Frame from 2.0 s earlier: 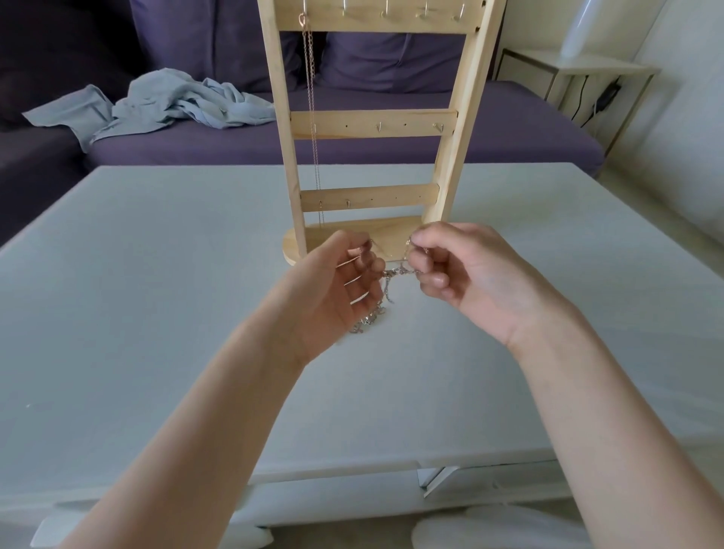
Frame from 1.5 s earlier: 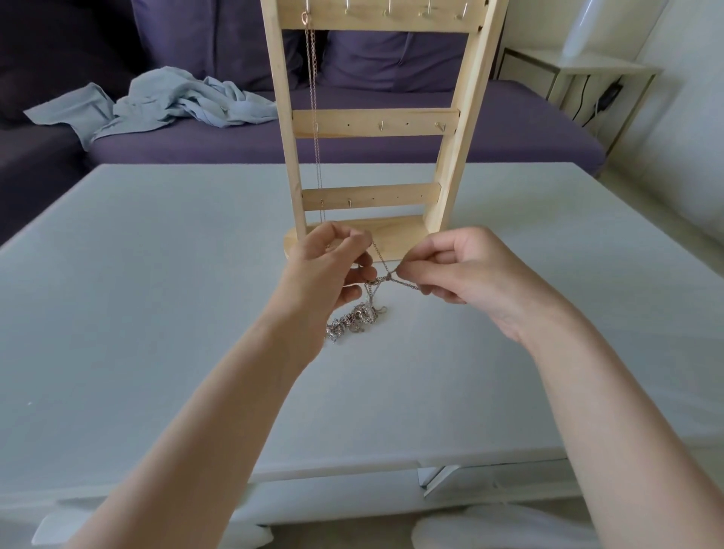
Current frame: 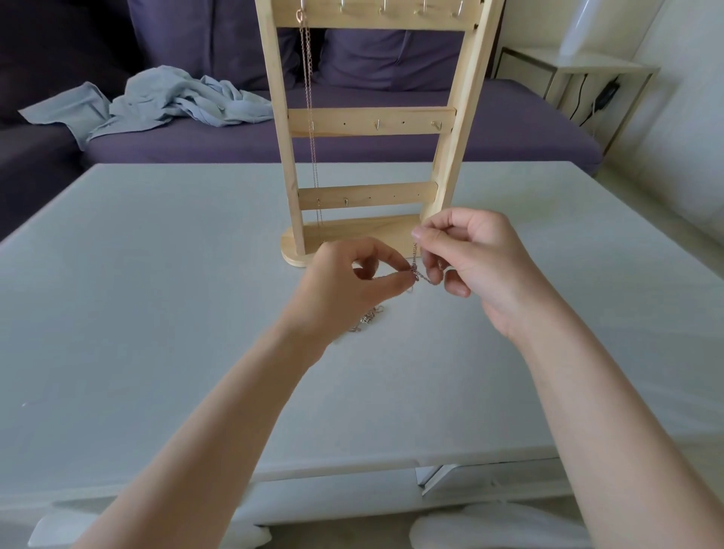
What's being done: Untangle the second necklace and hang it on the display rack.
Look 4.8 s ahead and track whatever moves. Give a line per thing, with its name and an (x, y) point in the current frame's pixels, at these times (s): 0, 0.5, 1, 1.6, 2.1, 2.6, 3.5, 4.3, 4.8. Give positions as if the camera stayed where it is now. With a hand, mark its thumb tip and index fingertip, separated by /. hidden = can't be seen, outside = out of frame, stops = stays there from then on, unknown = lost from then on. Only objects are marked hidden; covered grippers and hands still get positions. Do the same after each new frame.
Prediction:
silver pendant necklace: (415, 271) (405, 262) (392, 261) (387, 274) (395, 277) (391, 266) (399, 262) (384, 257) (385, 267)
left hand: (417, 273)/(412, 274) (391, 254)/(395, 265) (381, 249)/(382, 262) (387, 251)/(388, 270) (391, 260)/(403, 287) (384, 251)/(402, 271) (398, 262)/(387, 260) (381, 241)/(380, 248) (378, 252)/(380, 263)
right hand: (415, 235)/(417, 243) (412, 234)/(418, 241) (396, 264)/(396, 264) (391, 277)/(390, 279) (391, 268)/(386, 267) (402, 253)/(406, 269) (409, 225)/(430, 224) (399, 247)/(398, 241) (390, 264)/(384, 271)

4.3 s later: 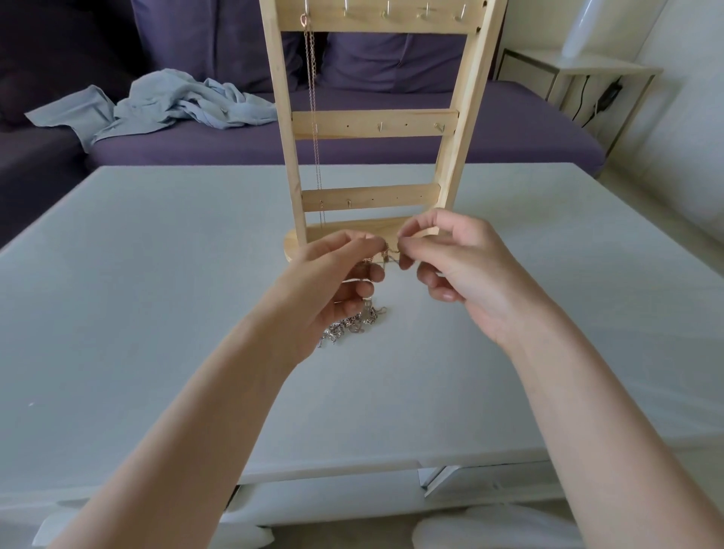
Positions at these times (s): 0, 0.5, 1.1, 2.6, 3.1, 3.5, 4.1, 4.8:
silver pendant necklace: (387, 258) (388, 268) (392, 278) (396, 261) (388, 268) (402, 288) (394, 282) (391, 290)
left hand: (384, 242)/(383, 249) (381, 253)/(384, 264) (387, 267)/(382, 280) (387, 261)/(381, 255) (375, 244)/(360, 239) (399, 279)/(387, 264) (384, 268)/(373, 248) (376, 295)/(375, 275)
right hand: (402, 248)/(401, 242) (394, 265)/(388, 272) (390, 270)/(399, 278) (405, 238)/(414, 228) (385, 265)/(383, 252) (406, 263)/(401, 265) (388, 270)/(387, 275) (393, 270)/(407, 279)

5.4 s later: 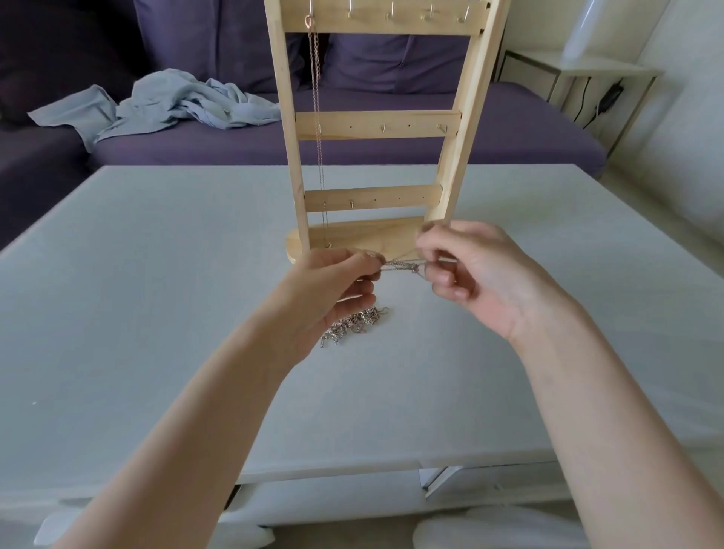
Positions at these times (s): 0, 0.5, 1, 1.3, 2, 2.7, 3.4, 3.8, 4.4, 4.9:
silver pendant necklace: (405, 266) (395, 266) (391, 268) (382, 268) (394, 278) (389, 265) (400, 285) (388, 294) (399, 299) (400, 301)
left hand: (380, 261)/(387, 267) (377, 256)/(384, 258) (374, 250)/(379, 252) (375, 242)/(370, 242) (387, 250)/(383, 249) (383, 247)/(381, 250) (392, 290)/(394, 293) (365, 265)/(369, 269) (380, 284)/(377, 286) (382, 294)/(395, 301)
right hand: (412, 248)/(424, 247) (411, 259)/(409, 260) (399, 251)/(401, 258) (380, 253)/(386, 266) (391, 269)/(395, 270) (399, 257)/(410, 261) (409, 273)/(400, 264) (397, 295)/(386, 288) (406, 285)/(398, 287) (414, 293)/(402, 296)

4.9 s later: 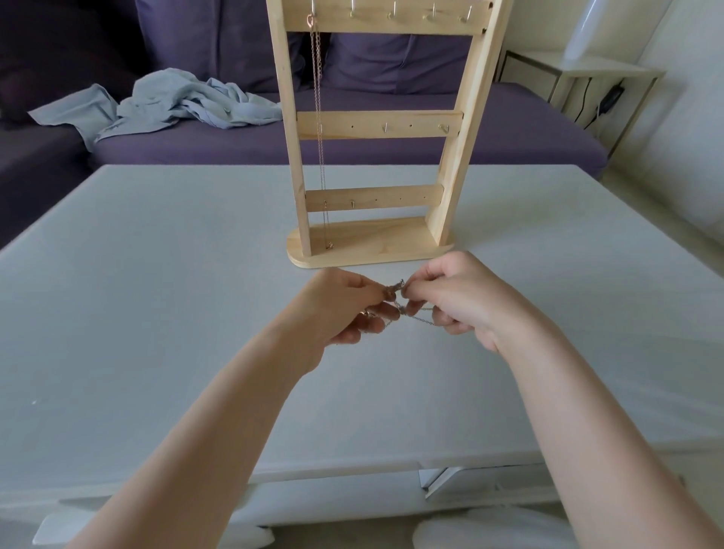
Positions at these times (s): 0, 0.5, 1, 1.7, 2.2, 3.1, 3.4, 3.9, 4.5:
silver pendant necklace: (402, 301) (399, 281) (392, 284) (398, 270) (405, 282) (395, 278) (392, 280) (393, 286) (403, 289)
left hand: (384, 294)/(396, 302) (376, 270)/(399, 267) (374, 253)/(393, 260) (369, 240)/(394, 275) (392, 279)/(397, 286) (383, 263)/(384, 270) (393, 267)/(390, 283) (389, 268)/(394, 274) (394, 273)/(398, 286)
right hand: (415, 294)/(403, 296) (402, 265)/(411, 266) (399, 266)/(409, 267) (426, 251)/(423, 241) (428, 255)/(417, 247) (405, 266)/(399, 253) (390, 274)/(393, 252) (392, 273)/(392, 258) (399, 275)/(413, 282)

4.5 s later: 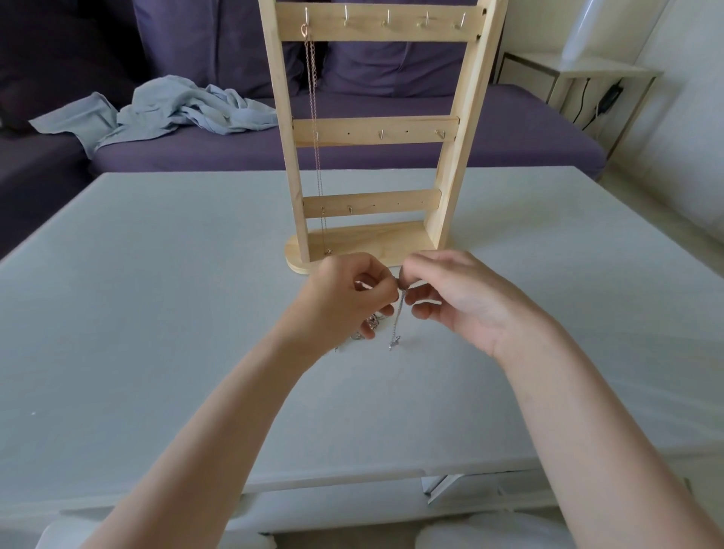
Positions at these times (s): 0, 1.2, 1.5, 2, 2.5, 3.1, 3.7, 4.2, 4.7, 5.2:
silver pendant necklace: (400, 297) (383, 286) (388, 288) (387, 287) (376, 285) (383, 283) (391, 288) (387, 279) (386, 287) (398, 272)
left hand: (392, 280)/(395, 293) (384, 276)/(390, 277) (388, 266)/(390, 272) (385, 261)/(383, 256) (376, 261)/(371, 256) (380, 281)/(381, 268) (387, 282)/(395, 286) (367, 275)/(375, 274) (375, 293)/(373, 297) (356, 281)/(364, 275)
right hand: (396, 282)/(410, 289) (374, 269)/(367, 275) (382, 257)/(370, 268) (382, 264)/(370, 275) (374, 270)/(379, 275) (385, 281)/(395, 257) (397, 263)/(413, 246) (396, 264)/(407, 249) (401, 270)/(400, 270) (411, 266)/(410, 266)

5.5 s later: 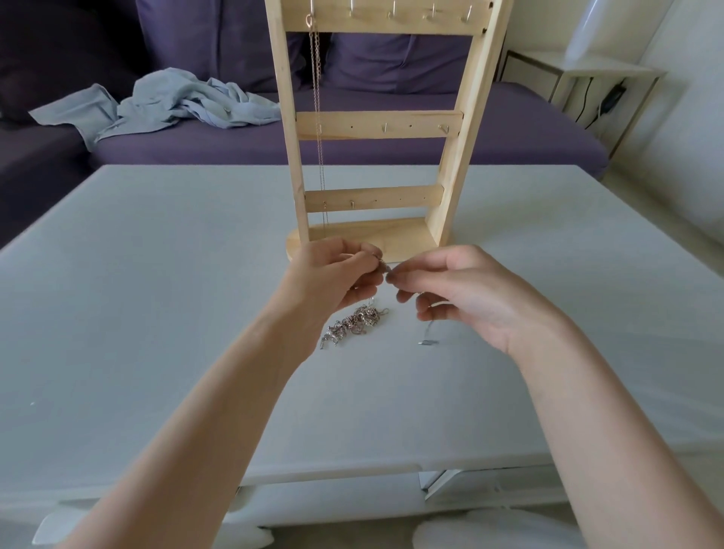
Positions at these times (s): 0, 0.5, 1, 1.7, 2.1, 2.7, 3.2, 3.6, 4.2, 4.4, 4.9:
silver pendant necklace: (391, 274) (399, 275) (395, 284) (401, 293) (404, 297) (385, 298) (397, 303) (394, 323) (405, 307) (403, 311) (399, 340)
left hand: (373, 259)/(383, 259) (389, 267)/(391, 272) (370, 258)/(375, 264) (397, 281)/(392, 268) (400, 273)/(390, 270) (382, 262)/(378, 266) (398, 275)/(385, 264) (390, 291)/(398, 273) (416, 279)/(416, 286) (415, 285)/(414, 296) (400, 311)/(404, 315)
right hand: (387, 282)/(384, 284) (404, 264)/(402, 272) (398, 288)/(401, 292) (396, 282)/(397, 293) (392, 282)/(398, 290) (384, 272)/(395, 250) (398, 277)/(407, 250) (389, 293)/(405, 262) (410, 271)/(428, 242) (411, 285)/(424, 254) (401, 304)/(411, 276)

